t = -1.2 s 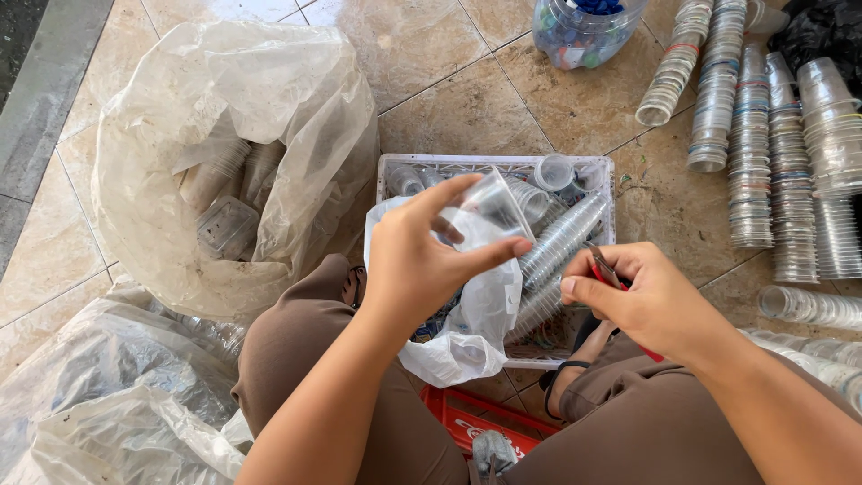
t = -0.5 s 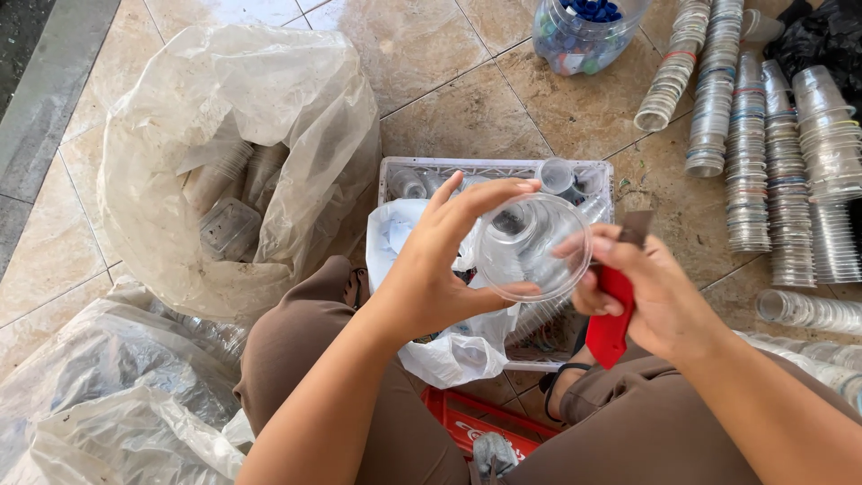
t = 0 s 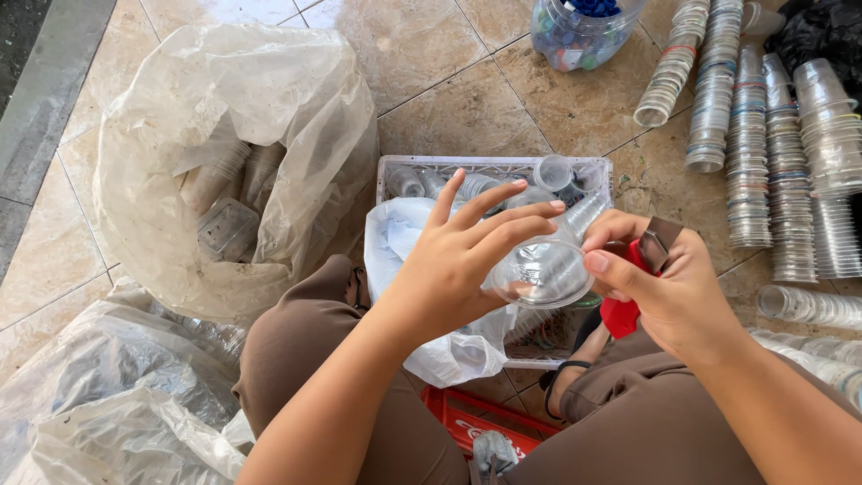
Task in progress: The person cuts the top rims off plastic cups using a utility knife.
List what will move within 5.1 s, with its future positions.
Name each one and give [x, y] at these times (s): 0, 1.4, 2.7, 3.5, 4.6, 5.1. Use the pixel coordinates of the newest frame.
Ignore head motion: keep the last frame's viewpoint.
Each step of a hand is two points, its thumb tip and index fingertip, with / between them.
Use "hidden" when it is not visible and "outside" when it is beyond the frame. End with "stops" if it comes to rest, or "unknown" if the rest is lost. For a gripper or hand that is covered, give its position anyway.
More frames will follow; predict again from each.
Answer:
clear plastic cup: [539, 264] [509, 235] [464, 239] [463, 238] [472, 248] [461, 242]
red utility knife: [632, 283] [620, 285] [595, 357] [594, 358] [599, 364] [591, 365]
left hand: [535, 298]/[549, 232] [496, 228]/[517, 206] [427, 203]/[453, 184] [439, 203]/[458, 166] [452, 217]/[459, 169] [440, 208]/[447, 162]
right hand: [595, 262]/[591, 260] [562, 298]/[573, 285] [561, 283]/[549, 300] [555, 288]/[548, 306] [561, 291]/[548, 311] [558, 299]/[551, 321]

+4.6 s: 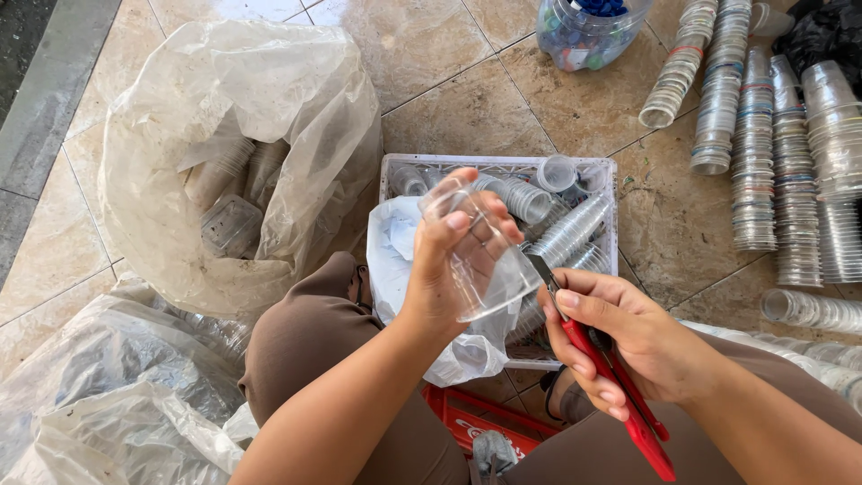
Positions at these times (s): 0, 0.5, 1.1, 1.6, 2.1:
left hand: [459, 219]/[466, 171] [447, 210]/[453, 163] [477, 227]/[469, 172] [451, 211]/[448, 157] [466, 213]/[453, 159]
right hand: [568, 295]/[554, 315] [565, 303]/[558, 324] [557, 314]/[554, 336] [566, 290]/[557, 314] [563, 299]/[556, 324]

